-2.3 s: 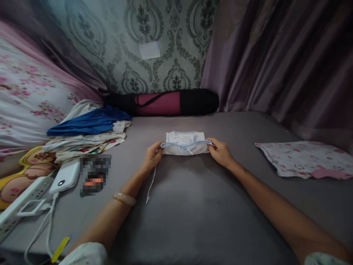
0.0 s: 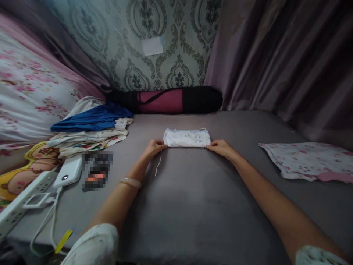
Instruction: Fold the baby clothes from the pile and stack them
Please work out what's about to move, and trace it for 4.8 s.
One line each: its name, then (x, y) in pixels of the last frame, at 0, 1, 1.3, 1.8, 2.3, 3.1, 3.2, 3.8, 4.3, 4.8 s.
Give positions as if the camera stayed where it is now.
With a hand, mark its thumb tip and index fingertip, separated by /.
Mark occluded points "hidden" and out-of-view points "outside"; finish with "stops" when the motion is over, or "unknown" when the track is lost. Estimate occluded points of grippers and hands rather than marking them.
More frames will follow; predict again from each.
left hand: (169, 145)/(166, 147) (183, 138)/(185, 134) (181, 137)/(179, 132) (174, 137)/(172, 131) (178, 137)/(175, 132) (186, 138)/(186, 134) (184, 136)/(184, 133) (170, 137)/(172, 131) (165, 134)/(166, 130) (162, 130)/(163, 127)
right hand: (205, 146)/(209, 149) (185, 138)/(183, 132) (187, 138)/(187, 132) (200, 137)/(202, 131) (196, 138)/(199, 132) (187, 139)/(187, 133) (186, 138)/(186, 132) (177, 138)/(179, 132) (169, 137)/(171, 131) (166, 139)/(166, 131)

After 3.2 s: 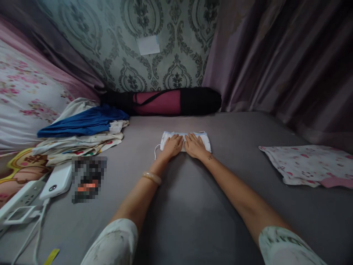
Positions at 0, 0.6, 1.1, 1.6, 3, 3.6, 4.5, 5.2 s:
left hand: (182, 140)/(182, 136) (168, 141)/(169, 134) (162, 138)/(164, 133) (159, 134)/(161, 130) (176, 140)/(171, 135) (185, 140)/(185, 136) unknown
right hand: (185, 142)/(184, 135) (176, 141)/(177, 135) (167, 141)/(169, 135) (164, 143)/(164, 134) (197, 140)/(200, 133) (191, 141)/(189, 135) (203, 137)/(198, 135) (201, 134)/(199, 132)

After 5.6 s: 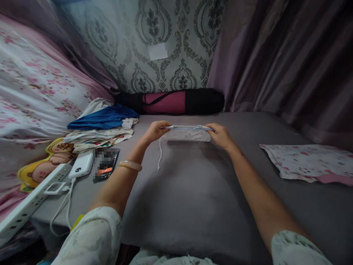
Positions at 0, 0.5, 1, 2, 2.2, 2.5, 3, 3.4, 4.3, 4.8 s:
white baby garment with blue trim: (189, 133) (185, 153) stops
left hand: (170, 130)/(172, 128) (164, 157)/(172, 156) (171, 154)/(177, 151) (179, 149)/(177, 142) (175, 149)/(173, 142) (178, 147)/(176, 140) (178, 149)/(176, 144) (180, 151)/(180, 146) (166, 146)/(172, 139) (160, 143)/(164, 137)
right hand: (207, 130)/(203, 129) (210, 158)/(201, 158) (199, 154)/(195, 150) (193, 151)/(196, 144) (197, 152)/(200, 145) (196, 149)/(199, 142) (195, 150)/(198, 143) (186, 151)/(187, 143) (174, 149)/(176, 142) (166, 150)/(169, 142)

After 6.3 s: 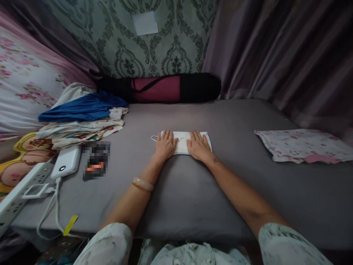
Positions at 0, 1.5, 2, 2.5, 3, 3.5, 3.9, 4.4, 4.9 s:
white baby garment with blue trim: (183, 143) (185, 144) (185, 144) (235, 140) (312, 141) (315, 141) (305, 144) (297, 142) (306, 143)
left hand: (177, 140)/(174, 133) (165, 143)/(161, 144) (167, 141)/(162, 142) (219, 131)/(212, 131) (288, 133)/(283, 133) (292, 139)/(287, 139) (290, 144)/(286, 143) (288, 146)/(284, 141) (249, 145)/(246, 138)
right hand: (188, 141)/(191, 133) (205, 141)/(208, 147) (201, 146)/(204, 148) (257, 142)/(258, 143) (345, 140)/(346, 138) outside (345, 144)/(344, 141) (335, 147)/(331, 142) unknown

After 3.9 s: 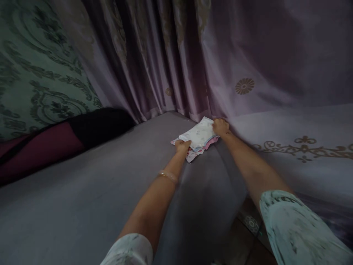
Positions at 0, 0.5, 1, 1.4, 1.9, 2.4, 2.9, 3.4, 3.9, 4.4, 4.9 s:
white baby garment with blue trim: (199, 135) (192, 136) (170, 148) (139, 165) stops
left hand: (191, 141)/(188, 141) (190, 143)/(188, 140) (170, 157)/(166, 150) (143, 172)/(143, 167) (94, 178)/(99, 175) outside/(7, 222) unknown

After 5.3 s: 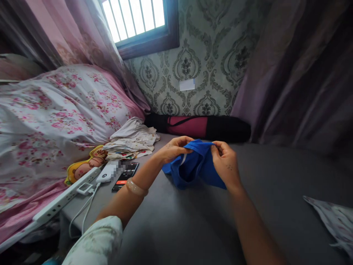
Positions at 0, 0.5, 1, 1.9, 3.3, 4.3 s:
blue Pepsi T-shirt: (194, 165) (196, 171) (196, 171) (199, 170) (196, 167) (215, 147)
left hand: (194, 150)/(194, 142) (194, 155)/(198, 145) (196, 152)/(197, 153) (176, 154)/(181, 161) (175, 147)/(176, 145) (189, 104)/(188, 110)
right hand: (211, 144)/(209, 145) (206, 146)/(202, 151) (209, 147)/(205, 148) (214, 146)/(218, 149) (224, 155)/(222, 153) (260, 99)/(257, 107)

